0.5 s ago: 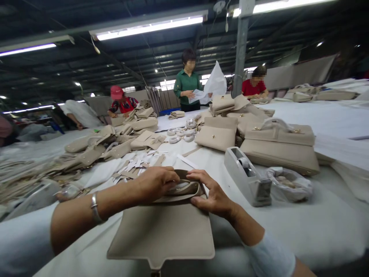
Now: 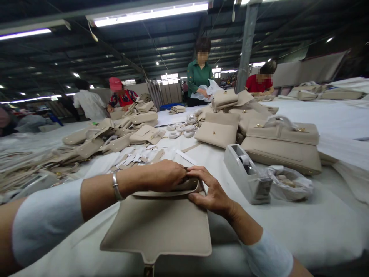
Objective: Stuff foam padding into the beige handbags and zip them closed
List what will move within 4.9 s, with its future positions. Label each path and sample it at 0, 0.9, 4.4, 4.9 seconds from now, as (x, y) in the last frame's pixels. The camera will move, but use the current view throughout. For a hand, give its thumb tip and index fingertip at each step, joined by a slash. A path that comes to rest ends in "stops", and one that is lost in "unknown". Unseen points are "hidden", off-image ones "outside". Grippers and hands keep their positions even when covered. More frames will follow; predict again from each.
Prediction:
left hand: (182, 183)/(180, 187) (180, 177)/(183, 179) unknown

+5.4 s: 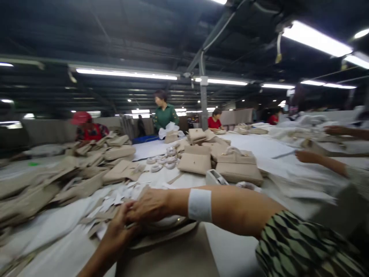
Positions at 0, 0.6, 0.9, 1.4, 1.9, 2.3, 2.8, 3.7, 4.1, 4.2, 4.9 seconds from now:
beige handbag: (164, 250) (168, 250) (174, 260) (175, 260) (168, 257) (165, 251) (164, 221) (169, 211) (184, 145) (180, 148) (177, 153)
left hand: (141, 226)/(136, 206) (141, 225)/(138, 209) (140, 226)/(142, 214) (139, 227)/(143, 221) (181, 219)/(178, 218) (182, 211)/(178, 215) (155, 184)/(156, 183) (128, 202)/(130, 201) (140, 207)/(142, 206) (141, 208)/(143, 208) (152, 220)/(150, 216)
right hand: (136, 218)/(135, 222) (153, 228)/(163, 229) (174, 221)/(178, 219) (197, 218)/(203, 219) (199, 208)/(192, 209) (195, 231)/(185, 204) (184, 197)/(181, 200) (179, 190)/(177, 188) (181, 144)/(178, 147) (173, 152)/(171, 155) (127, 160)/(128, 161)

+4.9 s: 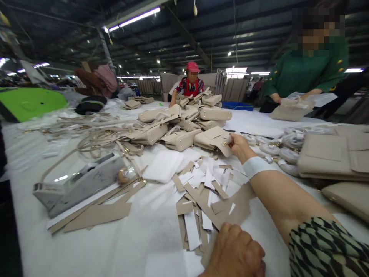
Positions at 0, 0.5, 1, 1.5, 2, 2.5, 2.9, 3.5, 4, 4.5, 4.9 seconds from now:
beige handbag: (213, 140) (347, 135) outside hidden outside outside outside outside outside outside outside
left hand: (263, 272)/(260, 259) (255, 242)/(255, 245) (237, 218)/(238, 220) unknown
right hand: (231, 129)/(229, 130) outside unknown

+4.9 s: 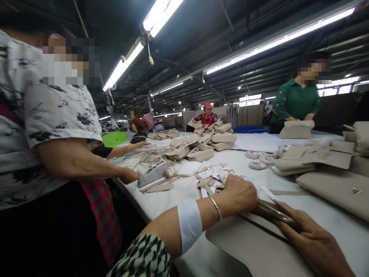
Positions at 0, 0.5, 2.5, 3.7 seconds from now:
beige handbag: (259, 239) (254, 241) (288, 268) (288, 268)
white foam padding sheet: (189, 168) (189, 168) (216, 156) (302, 219)
left hand: (254, 195)/(249, 194) (237, 189)/(233, 187) (211, 152)/(210, 153) (298, 228)/(314, 212)
right hand: (277, 220)/(275, 202) (277, 219)/(274, 212) (317, 223)/(310, 237) (289, 230)/(292, 218)

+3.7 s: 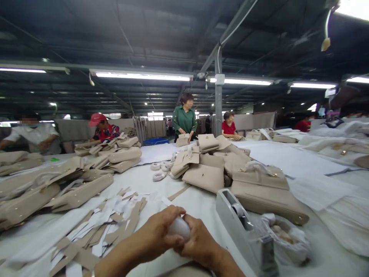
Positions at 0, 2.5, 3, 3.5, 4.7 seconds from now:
beige handbag: (184, 272) (184, 272) (184, 272) outside hidden
white foam padding sheet: (179, 229) hidden (161, 239) (169, 233) outside

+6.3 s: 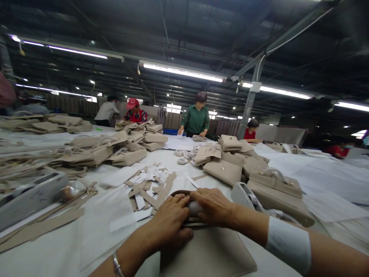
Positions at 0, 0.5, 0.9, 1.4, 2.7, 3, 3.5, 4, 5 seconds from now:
beige handbag: (202, 242) (201, 239) (202, 234) (203, 237) (201, 229) (202, 225) (204, 230) (204, 233) (200, 229)
white foam padding sheet: (195, 207) (200, 205) (194, 208) (196, 203) (197, 206) (196, 207) (200, 214) (203, 218) hidden
left hand: (191, 237)/(193, 220) (190, 236)/(192, 220) (191, 232)/(195, 218) (192, 230)/(193, 221) (188, 218)/(188, 197) (177, 204)/(179, 200) (171, 209)/(174, 209) (172, 210)/(174, 211) (169, 201)/(174, 198)
right hand: (196, 214)/(191, 202) (207, 210)/(208, 200) (198, 211)/(192, 208) (204, 211)/(205, 214) (196, 211)/(202, 213) (188, 199)/(198, 202) (195, 216)/(191, 218) (192, 222)/(187, 225) (181, 222)/(179, 224)

